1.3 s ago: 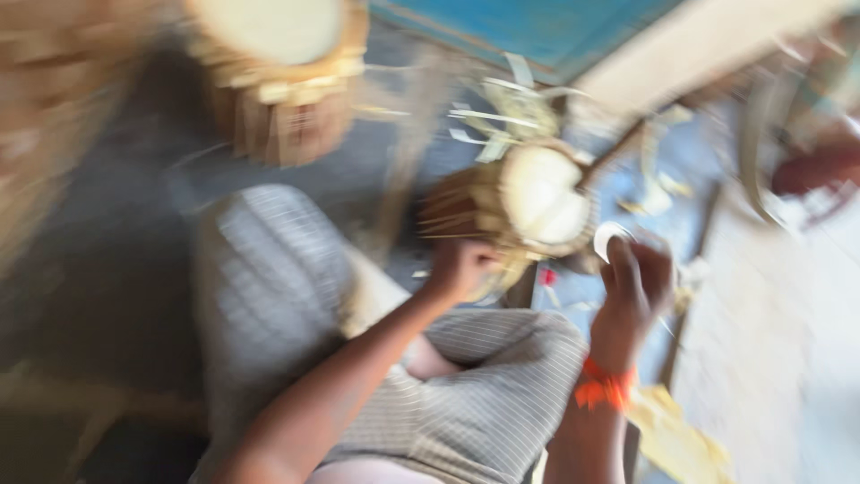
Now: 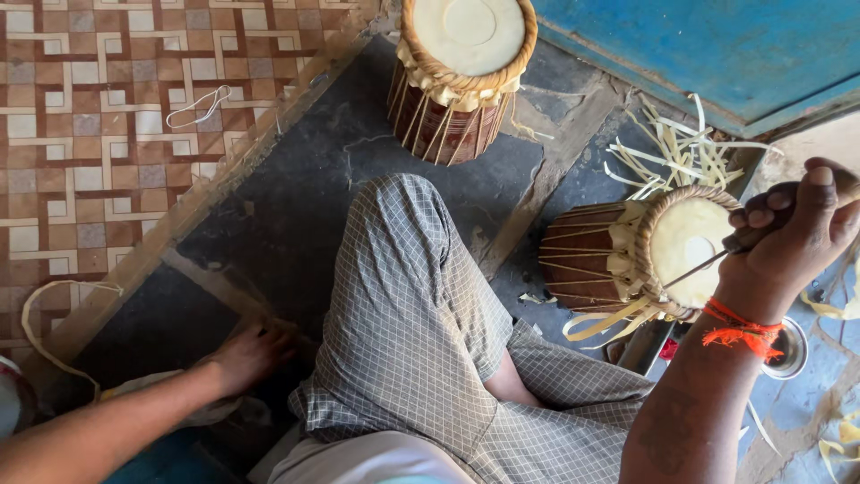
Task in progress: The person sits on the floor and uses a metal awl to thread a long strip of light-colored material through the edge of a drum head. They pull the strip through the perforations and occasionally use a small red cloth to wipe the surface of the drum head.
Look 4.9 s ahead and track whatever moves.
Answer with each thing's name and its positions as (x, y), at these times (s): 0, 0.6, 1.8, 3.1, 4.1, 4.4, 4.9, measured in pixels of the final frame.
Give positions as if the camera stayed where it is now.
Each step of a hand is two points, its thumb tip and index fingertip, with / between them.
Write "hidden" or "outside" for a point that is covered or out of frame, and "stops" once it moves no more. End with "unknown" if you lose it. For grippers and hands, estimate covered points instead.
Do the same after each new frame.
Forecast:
metal awl with wooden handle: (752, 235) (746, 235) outside hidden hidden hidden (592, 355)
long pale lacing strip: (602, 324) (602, 324) (602, 324) hidden hidden hidden (739, 335)
small drum with cream head and braided rim: (658, 255) (658, 255) (685, 251) (709, 284) (741, 291) (680, 251) (700, 272)
left hand: (270, 365)/(292, 350) (238, 303)/(247, 286) (613, 328)/(698, 294) (626, 320)/(672, 318) (678, 374)/(713, 369) (635, 322)/(662, 314) (625, 309)/(658, 285)
right hand: (821, 178)/(808, 189) (805, 192)/(787, 208) (797, 210)/(810, 195) (556, 428)/(544, 396) (588, 231)/(598, 220) (691, 287)/(667, 269) (658, 299)/(673, 299)

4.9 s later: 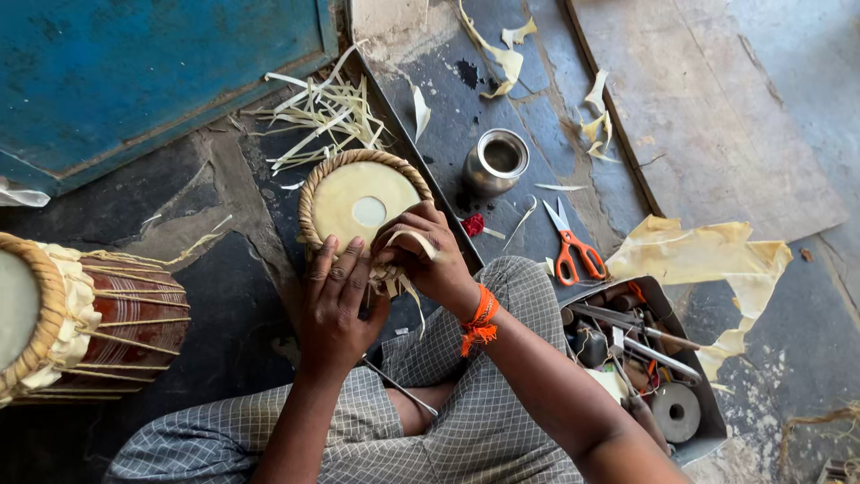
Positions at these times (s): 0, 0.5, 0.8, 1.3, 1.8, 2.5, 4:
metal awl with wooden handle: (394, 384) (394, 384) (394, 384) (394, 384) (366, 411) (549, 126) (250, 162)
long pale lacing strip: (414, 241) (412, 211) (428, 227) (364, 199) (364, 199) (364, 199) (343, 208)
small drum with cream head and braided rim: (365, 215) (362, 214) (359, 214) (367, 212) (367, 215) (364, 227) (347, 233)
left hand: (383, 287)/(368, 252) (386, 281)/(366, 252) (379, 283)/(362, 249) (379, 284)/(367, 256) (370, 277)/(368, 257) (377, 279)/(355, 256) (371, 248)/(363, 253)
right hand: (381, 257)/(384, 248) (378, 266)/(381, 248) (382, 248)/(379, 241) (416, 275)/(423, 278) (383, 425)/(370, 397) (527, 132)/(537, 133) (370, 61)/(374, 83)

